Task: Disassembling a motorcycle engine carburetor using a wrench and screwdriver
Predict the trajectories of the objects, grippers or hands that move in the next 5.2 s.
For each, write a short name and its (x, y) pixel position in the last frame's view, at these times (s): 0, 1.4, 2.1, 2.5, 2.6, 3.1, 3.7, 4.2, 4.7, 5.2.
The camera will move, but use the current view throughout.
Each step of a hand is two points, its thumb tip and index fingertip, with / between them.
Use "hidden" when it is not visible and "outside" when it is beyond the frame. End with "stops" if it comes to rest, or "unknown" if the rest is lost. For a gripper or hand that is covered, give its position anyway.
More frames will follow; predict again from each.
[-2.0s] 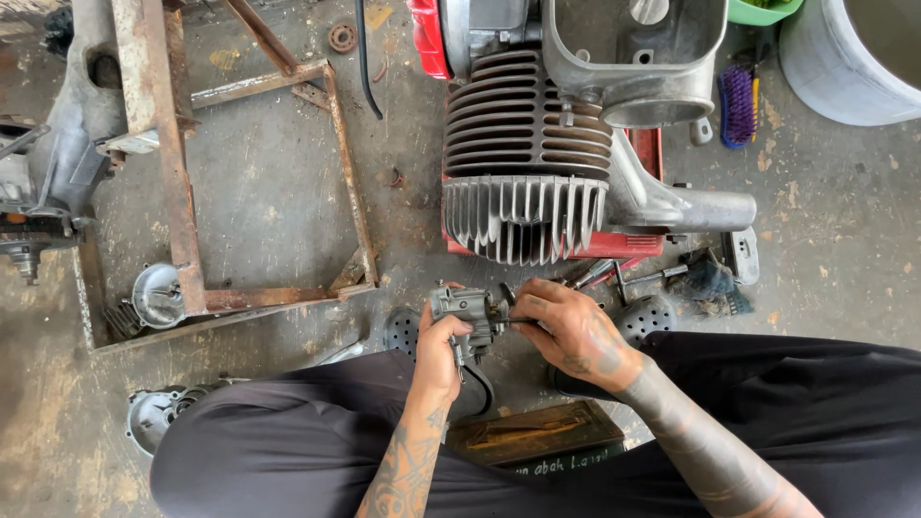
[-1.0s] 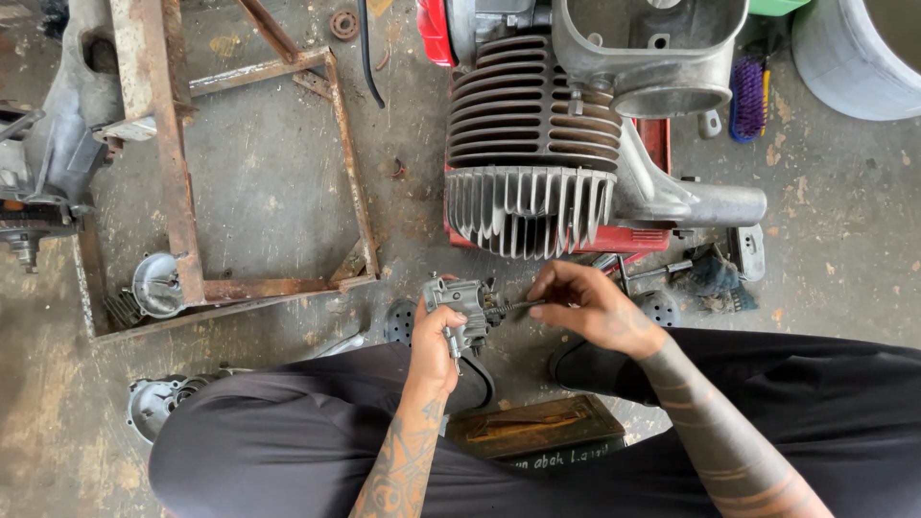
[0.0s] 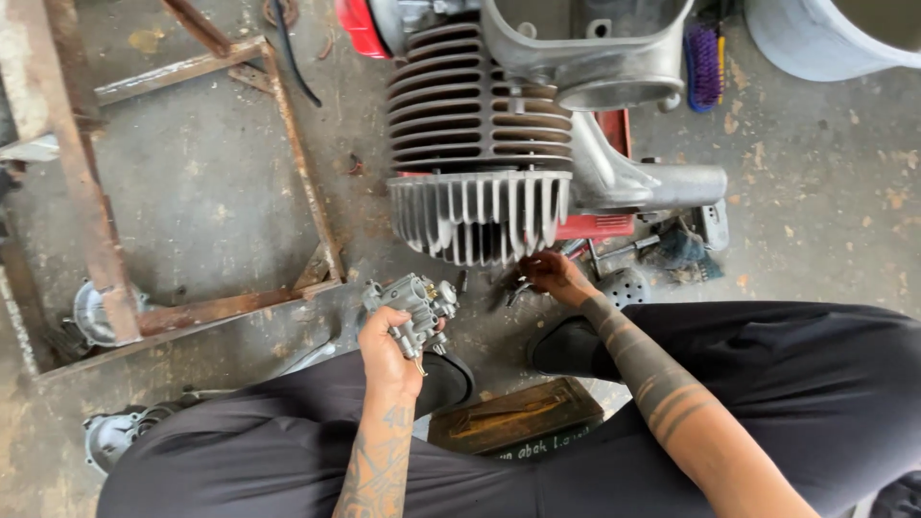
grey metal carburetor: (413, 309) (423, 306) (443, 337) (441, 345) (449, 344) (460, 336) (459, 337) (454, 336) (444, 330) (436, 331)
small metal wrench: (515, 281) (540, 274) (540, 274) (540, 274) (540, 274) hidden hidden hidden hidden hidden
green-handled flathead screwdriver: hidden hidden hidden (731, 285) (684, 285) (679, 298) (667, 312) (658, 322) (630, 343) (617, 345)
left hand: (412, 307)/(394, 288) (386, 298)/(412, 277) (411, 341)/(434, 279) (425, 352)/(430, 301) (437, 350)/(440, 301) (443, 340)/(449, 294) (442, 338)/(447, 296) (437, 334)/(444, 294) (425, 328)/(433, 291) (415, 329)/(424, 291)
right hand: (528, 281)/(526, 263) (621, 195)/(628, 179) (824, 84)/(829, 74) (890, 191)/(862, 157) (811, 246)/(821, 185) (703, 314)/(766, 256) (673, 327)/(727, 279) (662, 343)/(715, 299) (632, 369)/(693, 326) (619, 366)/(688, 334)

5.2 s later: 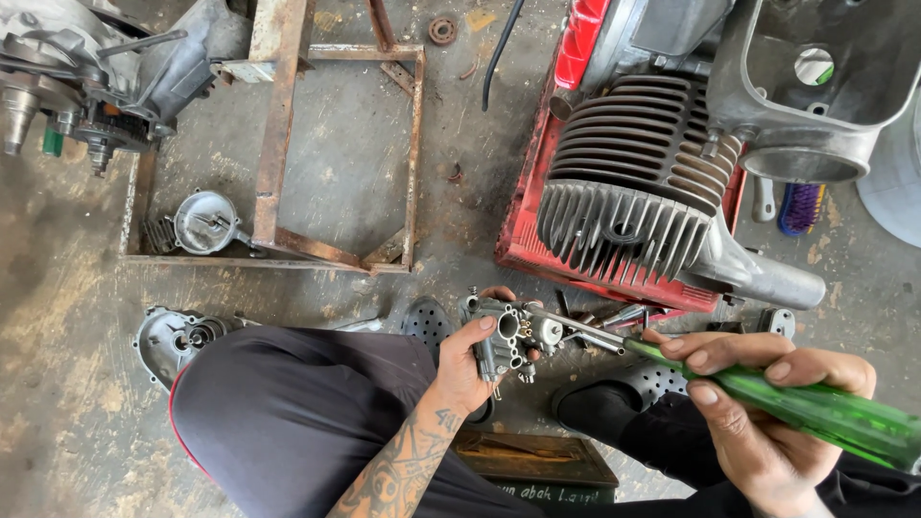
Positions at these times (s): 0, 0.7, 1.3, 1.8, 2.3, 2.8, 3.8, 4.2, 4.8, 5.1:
grey metal carburetor: (508, 332) (509, 332) (476, 322) (472, 327) (476, 338) (448, 327) stops
green-handled flathead screwdriver: (712, 374) (719, 354) (710, 348) (704, 343) (668, 385) (607, 369) (605, 362) (600, 364) (606, 373) (611, 367)
left hand: (492, 324)/(506, 295) (502, 331)/(508, 294) (479, 334)/(484, 290) (472, 339)/(476, 297) (485, 354)/(491, 315) (455, 338)/(462, 302) (466, 350)/(468, 302) (452, 353)/(460, 306) (461, 359)/(467, 310) (464, 355)/(469, 309)
right hand: (706, 395)/(787, 377) (843, 385)/(774, 335) (832, 398)/(736, 332) (833, 364)/(763, 314) (750, 430)/(702, 361) (660, 403)/(619, 363) (672, 390)/(652, 361) (654, 392)/(644, 367) (672, 403)/(661, 379) (673, 404)/(666, 364)

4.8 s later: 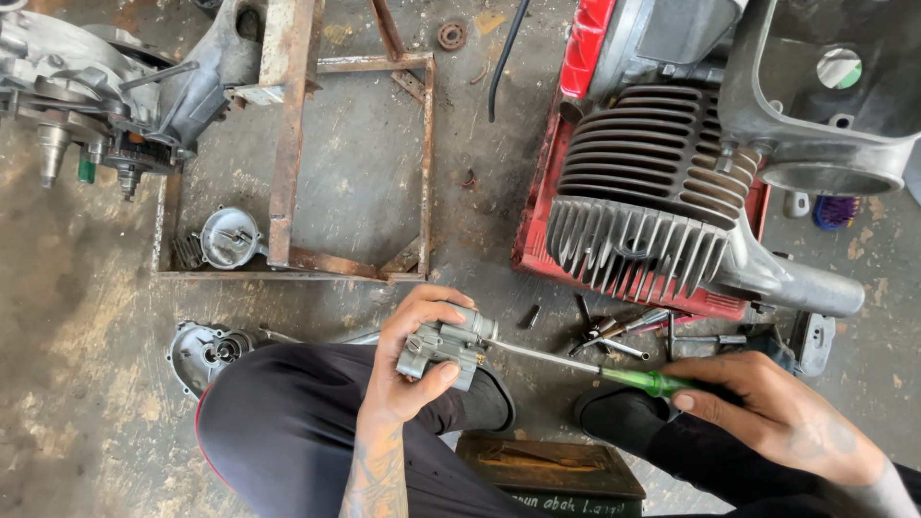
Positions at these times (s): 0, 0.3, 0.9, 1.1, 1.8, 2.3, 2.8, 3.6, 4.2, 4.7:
grey metal carburetor: (446, 347) (447, 346) (453, 344) (456, 346) (462, 333) (463, 324) (469, 335) (476, 342) stops
green-handled flathead screwdriver: (616, 374) (618, 369) (611, 369) (610, 377) (608, 363) (608, 350) (609, 366) (621, 363) stops
left hand: (457, 372)/(462, 321) (460, 367)/(465, 320) (463, 368)/(469, 318) (466, 366)/(472, 319) (473, 351)/(475, 310) (476, 342)/(477, 301) (482, 353)/(485, 313) stops
right hand: (685, 404)/(675, 378) (684, 407)/(675, 365) (676, 395)/(662, 368) (657, 394)/(648, 414) (672, 399)/(654, 370) (665, 382)/(655, 354) (648, 404)/(656, 355) (656, 403)/(664, 350) (662, 395)/(671, 353) (654, 394)/(667, 356)

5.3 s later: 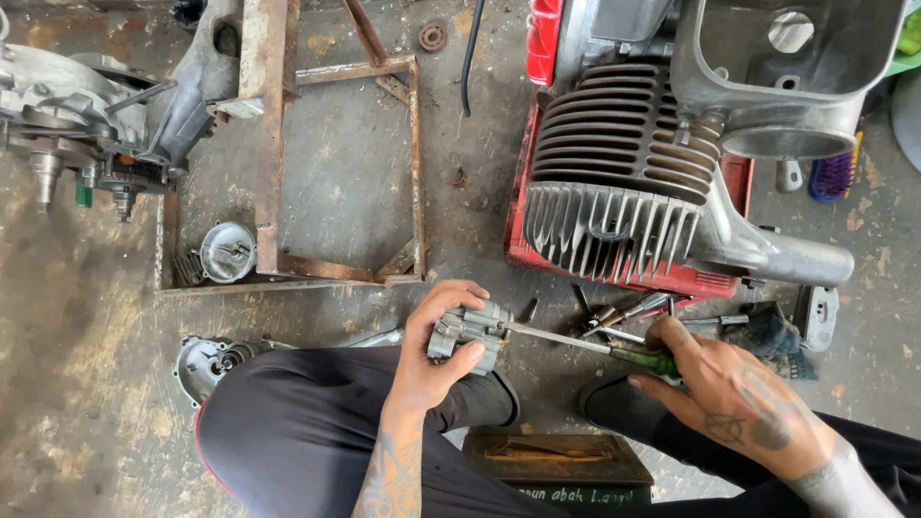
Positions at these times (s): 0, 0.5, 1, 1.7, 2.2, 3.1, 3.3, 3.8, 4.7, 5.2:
grey metal carburetor: (469, 335) (470, 336) (473, 337) (482, 340) (496, 345) (547, 373) (550, 376) stops
green-handled flathead screwdriver: (614, 351) (616, 350) (617, 350) (627, 346) (647, 339) (594, 350) stops
left hand: (482, 351)/(480, 310) (483, 352)/(482, 314) (485, 353)/(486, 313) (493, 353)/(492, 314) (488, 336)/(504, 309) (542, 351)/(552, 353) (543, 351)/(559, 343) (548, 352)/(562, 356) (547, 348)/(567, 349) (544, 348)/(566, 346)
right hand: (643, 385)/(658, 341) (643, 380)/(673, 338) (648, 384)/(655, 343) (659, 367)/(669, 334) (665, 364)/(654, 330) (593, 366)/(594, 355) (595, 367)/(593, 349) (598, 365)/(604, 367) (595, 371)/(603, 359) (600, 375)/(603, 350)

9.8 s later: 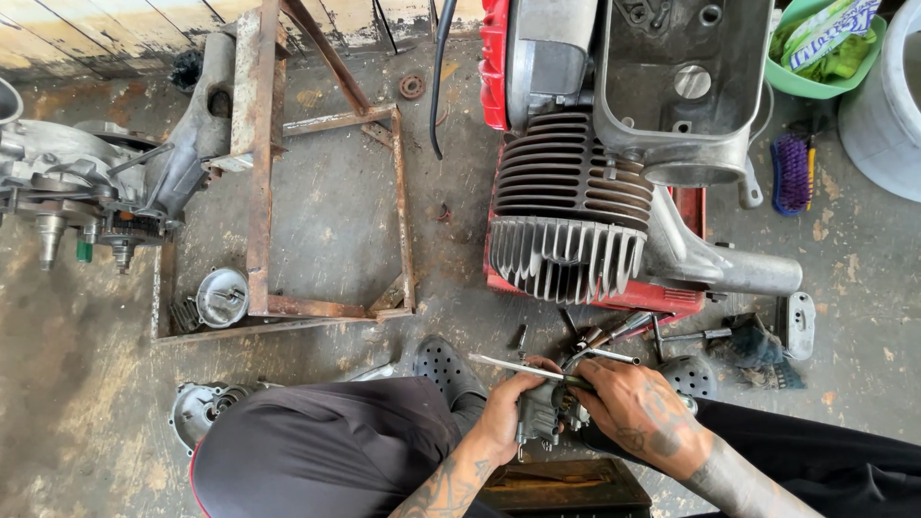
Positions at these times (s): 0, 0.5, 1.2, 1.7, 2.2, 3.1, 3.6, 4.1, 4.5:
grey metal carburetor: (544, 407) (544, 409) (545, 407) (545, 404) (544, 404) (507, 388) (452, 352) (416, 367) (417, 358)
green-handled flathead screwdriver: (564, 377) (567, 385) (570, 376) (571, 370) (570, 366) (576, 372) (567, 336) (552, 322) (544, 312)
left hand: (537, 378)/(555, 369) (539, 380)/(557, 373) (538, 377)/(555, 368) (536, 375)/(549, 379) (536, 373)/(554, 377) (488, 350)/(507, 343) (417, 326)/(439, 321) (374, 348)/(406, 327) (379, 341)/(407, 319)
right hand: (580, 396)/(581, 378) (582, 401)/(581, 381) (584, 400)/(581, 372) (580, 392)/(588, 382) (585, 396)/(581, 365) (577, 388)/(574, 364) (568, 357)/(574, 340) (558, 333)/(560, 321) (554, 326)/(555, 308)

